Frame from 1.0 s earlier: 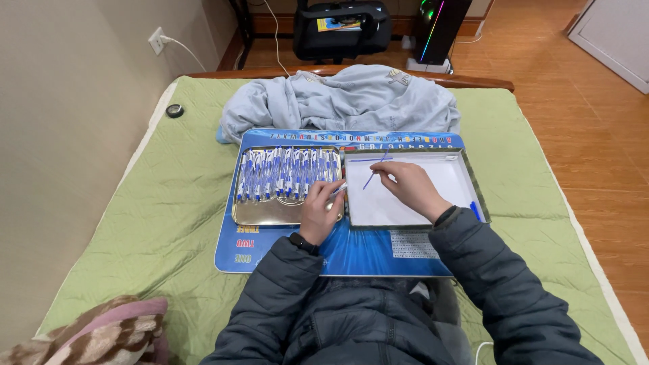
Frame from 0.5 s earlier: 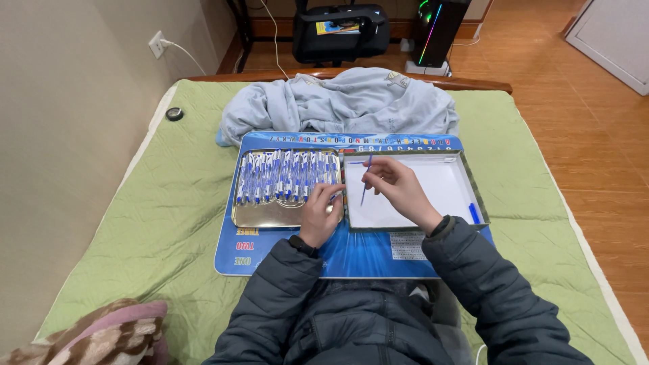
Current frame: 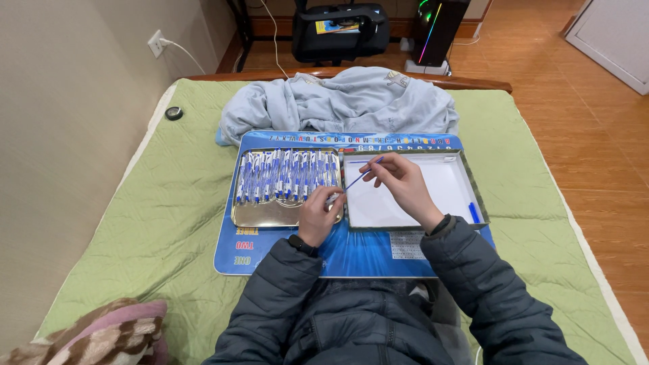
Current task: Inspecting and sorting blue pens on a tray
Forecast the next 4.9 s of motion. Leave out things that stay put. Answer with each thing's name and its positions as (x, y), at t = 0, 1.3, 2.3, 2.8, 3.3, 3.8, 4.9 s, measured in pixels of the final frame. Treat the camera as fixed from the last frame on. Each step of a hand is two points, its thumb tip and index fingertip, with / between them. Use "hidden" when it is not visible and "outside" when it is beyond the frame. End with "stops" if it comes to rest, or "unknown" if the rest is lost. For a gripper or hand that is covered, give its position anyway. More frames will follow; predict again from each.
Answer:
white and clear pen barrel: (335, 198) (335, 199) (336, 196) (337, 199) (343, 212) (349, 208) (346, 203)
thin blue ink refill: (361, 176) (353, 187) hidden hidden hidden hidden hidden
blue pen grip tip: (473, 212) (473, 212) hidden hidden (404, 190) (374, 206) (367, 192)
left hand: (344, 196)/(342, 193) (345, 198)/(344, 191) (342, 198)/(341, 186) (349, 199)/(346, 191) (358, 206)/(363, 198) (360, 208)/(363, 202) (354, 203)/(357, 198)
right hand: (374, 165)/(368, 163) (364, 188)/(358, 175) (463, 214)/(466, 204) (453, 212)/(456, 207) (406, 198)/(398, 185) (365, 210)/(363, 205) (366, 193)/(365, 185)

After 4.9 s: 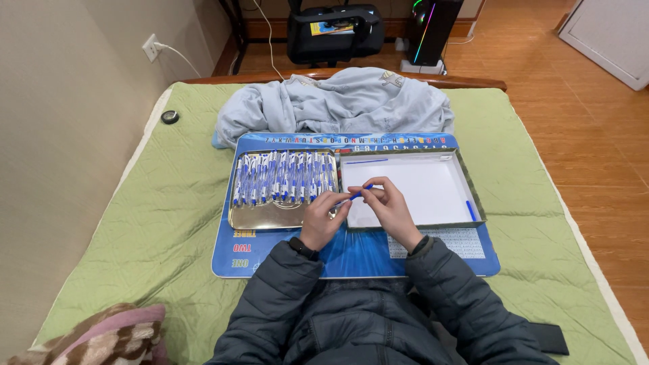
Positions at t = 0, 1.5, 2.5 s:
right hand: (361, 192)/(360, 184) (358, 199)/(353, 193) (358, 206)/(350, 201)

